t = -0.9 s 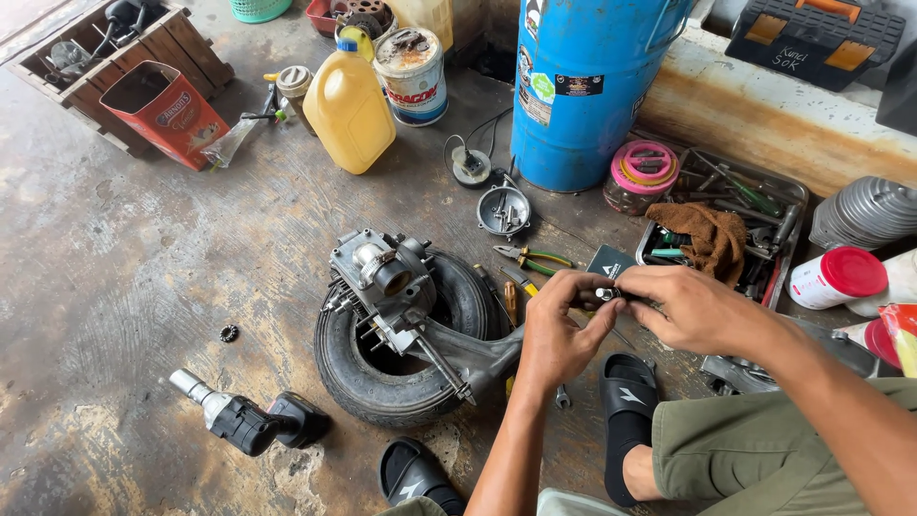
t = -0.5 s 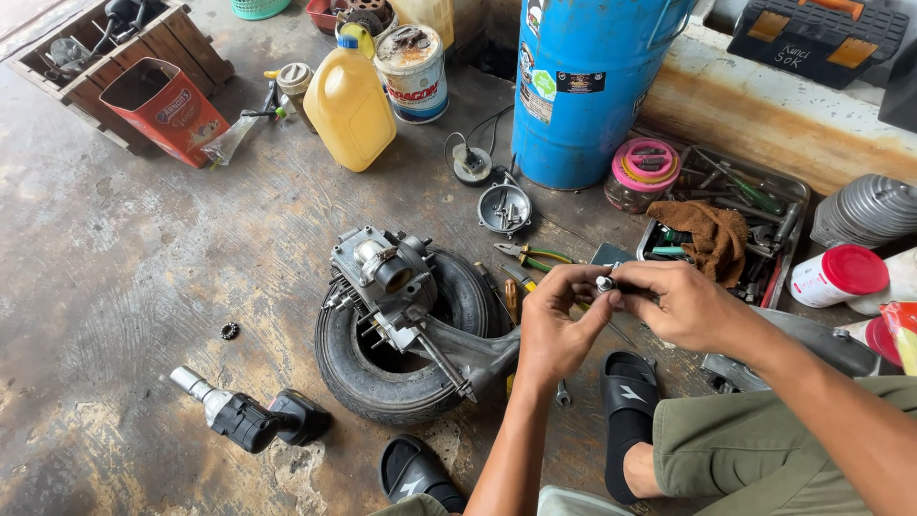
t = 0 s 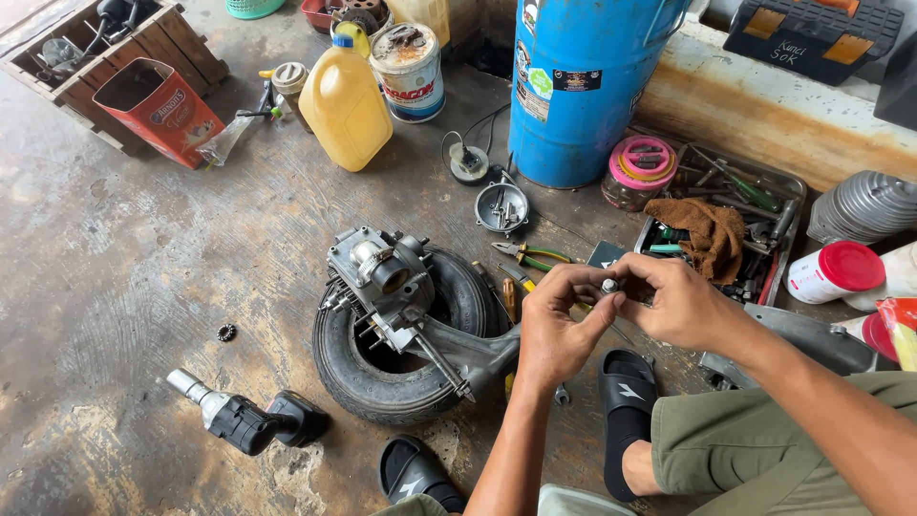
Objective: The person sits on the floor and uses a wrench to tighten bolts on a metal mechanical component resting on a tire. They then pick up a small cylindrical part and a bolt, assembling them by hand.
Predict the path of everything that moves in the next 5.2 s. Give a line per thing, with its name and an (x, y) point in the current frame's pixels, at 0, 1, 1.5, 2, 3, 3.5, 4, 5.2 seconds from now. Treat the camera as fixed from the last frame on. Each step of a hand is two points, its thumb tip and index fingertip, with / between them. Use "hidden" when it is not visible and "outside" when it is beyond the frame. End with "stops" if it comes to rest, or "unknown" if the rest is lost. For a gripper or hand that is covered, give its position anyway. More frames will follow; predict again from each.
left hand: (620, 295)/(609, 271) (613, 294)/(603, 276) (610, 291)/(601, 272) (612, 292)/(604, 271) (603, 287)/(598, 267) (606, 287)/(598, 268) (598, 286)/(592, 267) (609, 293)/(602, 271)

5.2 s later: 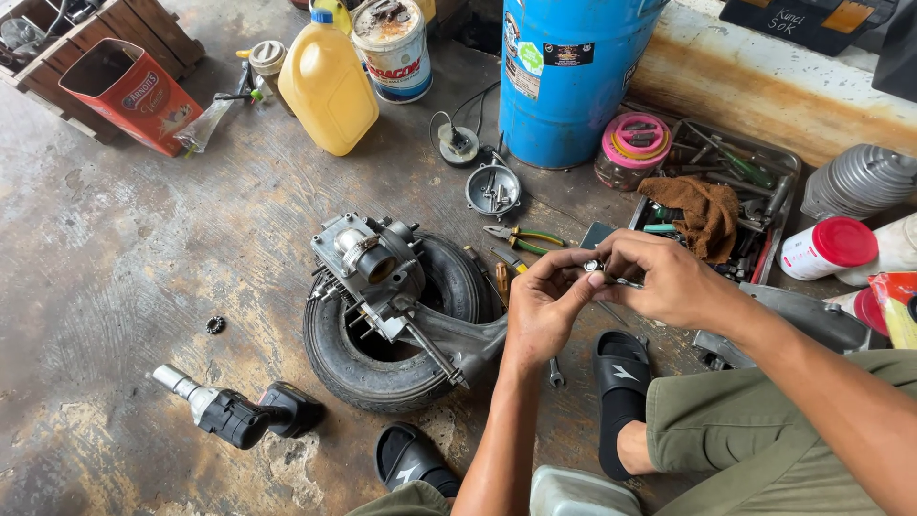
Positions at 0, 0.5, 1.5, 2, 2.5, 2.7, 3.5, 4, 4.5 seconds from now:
small cylindrical metal part: (592, 267) (589, 260) (598, 267) (599, 263) (595, 266) (594, 267) (586, 267) (516, 236) (485, 235)
slim dark metal wrench: (625, 282) (623, 283) (623, 282) (624, 281) (624, 279) (624, 281) (606, 282) (584, 289) (594, 291)
left hand: (601, 278)/(593, 255) (596, 276)/(586, 254) (601, 269)/(595, 255) (600, 269)/(593, 256) (601, 278)/(593, 253) (600, 277)/(594, 254) (585, 275)/(582, 267) (512, 247)/(504, 238) (483, 247)/(476, 237)
right hand: (601, 291)/(609, 284) (603, 297)/(595, 277) (610, 298)/(595, 295) (605, 297)/(595, 297) (614, 289)/(589, 290) (615, 291)/(589, 287) (599, 301)/(603, 288) (605, 297)/(590, 286) (607, 291)/(586, 271)

